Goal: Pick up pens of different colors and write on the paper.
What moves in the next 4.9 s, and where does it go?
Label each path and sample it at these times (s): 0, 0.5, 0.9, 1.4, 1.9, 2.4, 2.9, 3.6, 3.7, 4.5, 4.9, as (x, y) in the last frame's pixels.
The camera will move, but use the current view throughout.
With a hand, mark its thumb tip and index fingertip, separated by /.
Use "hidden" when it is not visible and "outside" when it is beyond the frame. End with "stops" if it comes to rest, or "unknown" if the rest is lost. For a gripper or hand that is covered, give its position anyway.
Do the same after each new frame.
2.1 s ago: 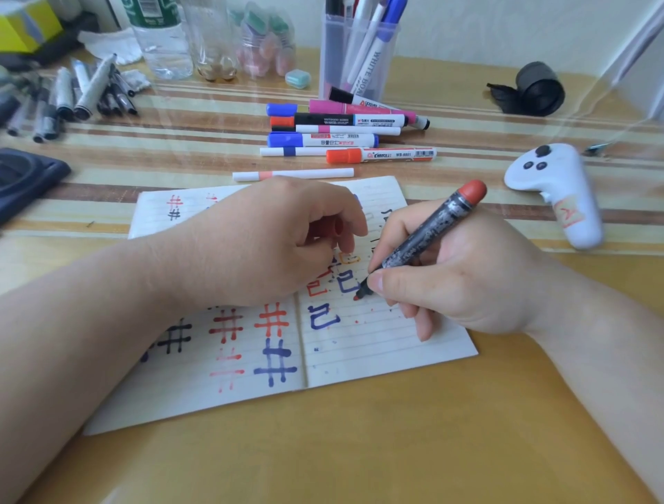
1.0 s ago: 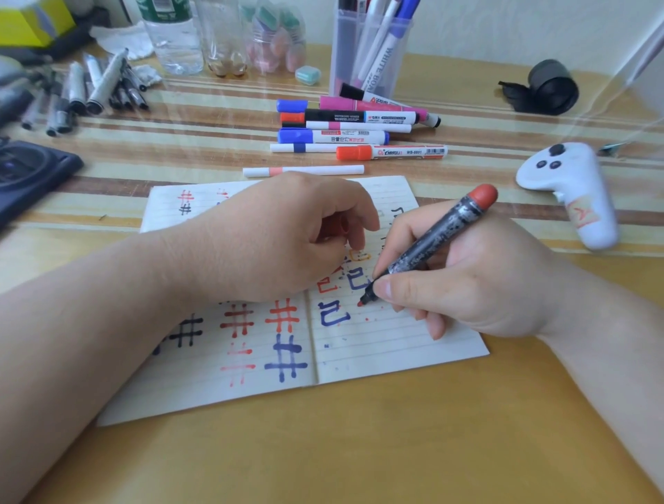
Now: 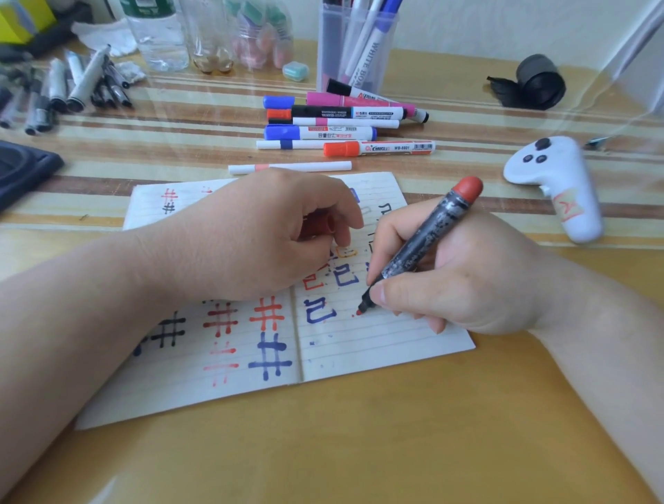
black marker with red end: (420, 244) (464, 197) (462, 188) (442, 192) (450, 174) (420, 192) (371, 213) (381, 140) (378, 143) outside outside
red marker cap: (319, 224) (316, 232) (324, 218) (320, 195) (317, 197) (315, 199) (312, 202) (321, 161) (320, 166) outside hidden
left hand: (324, 236)/(362, 230) (333, 245)/(360, 209) (345, 231)/(376, 170) (365, 198)/(366, 196) (359, 186)/(334, 193) (368, 195)/(345, 199) (348, 119)/(318, 200) (304, 146)/(314, 157) (309, 148)/(310, 158) (285, 110)/(295, 124) (297, 123)/(305, 135)
right hand: (368, 292)/(381, 288) (394, 224)/(406, 217) (405, 207)/(403, 205) (402, 197)/(368, 182) (428, 167)/(401, 168) (393, 205)/(371, 176) (371, 207)/(365, 209) (433, 139)/(424, 116) (432, 122)/(422, 115) outside outside

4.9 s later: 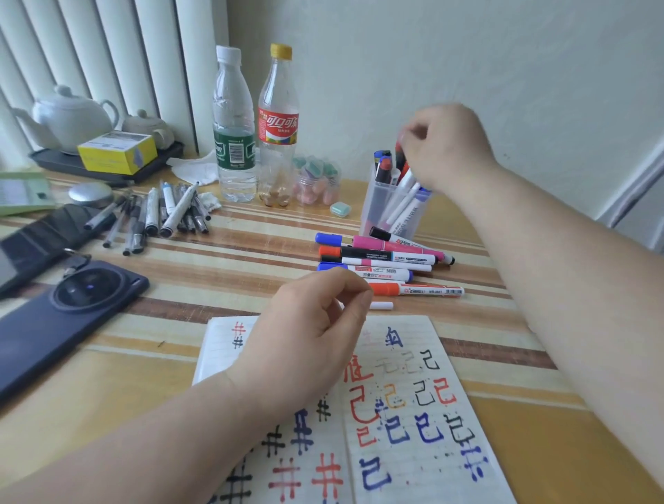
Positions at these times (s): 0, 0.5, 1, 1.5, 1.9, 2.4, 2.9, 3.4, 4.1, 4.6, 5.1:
slim white pen with pink band: (376, 306) (376, 306) (351, 305) (474, 356) (495, 392) (525, 401) (593, 448) (512, 451) (504, 463) (513, 450) (512, 467)
small white pen cap: hidden hidden hidden (402, 345) hidden hidden hidden (379, 359) (384, 366) stops
left hand: (365, 292)/(372, 304) (334, 263)/(348, 277) (289, 261)/(312, 267) (414, 350)/(410, 311) (422, 356)/(416, 376) (445, 360)/(453, 376) (376, 369)/(411, 348) (364, 361)/(404, 361) (378, 365)/(409, 359) stops
right hand: (411, 134)/(405, 149) (368, 289)/(363, 288) (368, 301)/(353, 303) (456, 318)/(461, 322) (433, 338)/(419, 354) (456, 333)/(443, 358) (474, 387)/(496, 403) (436, 445)/(438, 443) (422, 443)/(434, 456) (437, 431)/(446, 448) (425, 456)/(439, 459)

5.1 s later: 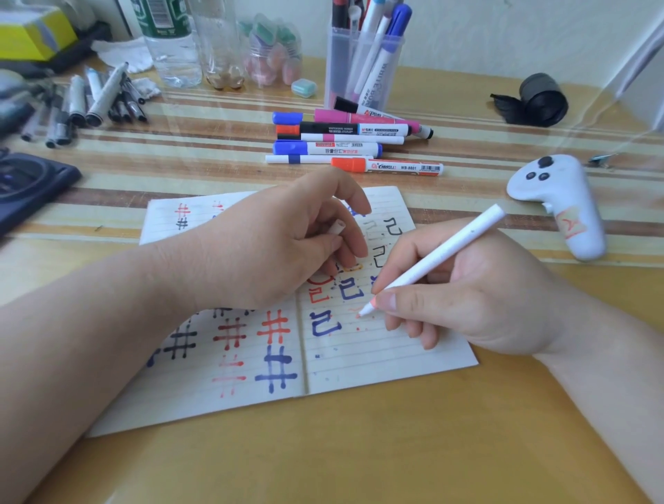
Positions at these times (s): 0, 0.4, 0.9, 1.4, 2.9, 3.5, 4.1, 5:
slim white pen with pink band: (432, 261) (429, 262) (430, 264) (443, 253) (463, 216) (390, 206) (366, 223) outside
small white pen cap: (336, 228) (337, 228) (337, 229) (338, 232) hidden hidden hidden (333, 78)
left hand: (331, 231)/(361, 218) (331, 232)/(362, 219) (331, 233)/(361, 221) (335, 239)/(360, 221) (375, 227)/(354, 229) (351, 174)/(336, 192) (357, 170)/(336, 223) (306, 138)/(302, 163)
right hand: (373, 300)/(387, 302) (381, 297)/(389, 302) (373, 303)/(381, 305) (398, 301)/(407, 301) (431, 218)/(403, 211) (405, 211)/(421, 210) (384, 220)/(408, 227) outside

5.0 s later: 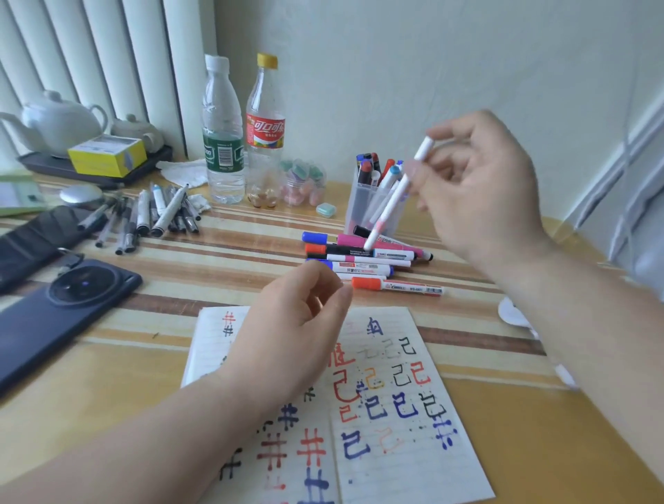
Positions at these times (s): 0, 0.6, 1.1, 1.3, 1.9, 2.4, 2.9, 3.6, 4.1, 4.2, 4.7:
slim white pen with pink band: (398, 193) (396, 133) (375, 187) hidden hidden hidden hidden hidden hidden hidden hidden
small white pen cap: (370, 241) (377, 174) hidden hidden hidden hidden hidden hidden hidden hidden hidden
orange whiteboard marker: (403, 287) (403, 287) (403, 287) (403, 287) (398, 287) (421, 323) (420, 302) (490, 321) (486, 359) (477, 371) (471, 377)
orange marker cap: (366, 283) (366, 283) (366, 283) (366, 283) (368, 286) hidden hidden (364, 336) (373, 348) (378, 351) (390, 366)
left hand: (349, 283)/(344, 302) (358, 304)/(350, 320) (359, 306)/(352, 322) (360, 306)/(352, 322) (363, 308)/(354, 324) (393, 331)/(387, 327) (404, 328)/(403, 333) (365, 349)/(395, 321) (381, 365)/(397, 334) (395, 370)/(401, 339) (415, 394)/(405, 372)
right hand: (407, 162)/(430, 140) (410, 99)/(412, 89) (388, 155)/(383, 163) (389, 175)/(375, 176) (401, 290)/(384, 280) (405, 328)/(402, 315) (403, 308)/(404, 319) (443, 318)/(478, 344) (445, 396)/(445, 399) (423, 403)/(435, 405) (417, 412)/(425, 407)

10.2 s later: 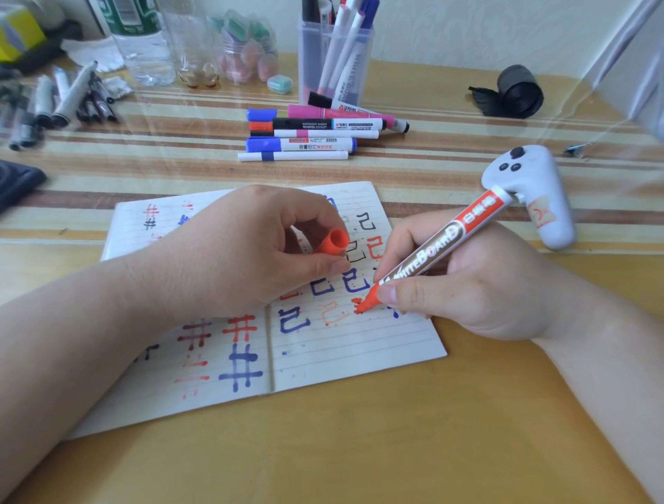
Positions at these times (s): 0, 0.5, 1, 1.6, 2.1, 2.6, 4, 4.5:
orange whiteboard marker: hidden hidden (483, 202) (466, 198) (449, 204) (432, 210) (393, 160) (365, 59)
orange marker cap: (333, 243) (333, 244) (332, 243) (325, 240) (331, 241) (318, 210) (304, 180) (318, 144)
left hand: (351, 266)/(349, 251) (350, 265)/(348, 251) (350, 266)/(349, 252) (339, 261)/(342, 244) (345, 260)/(353, 243) (352, 219)/(361, 216) (335, 168)/(321, 188) (320, 146)/(305, 103)

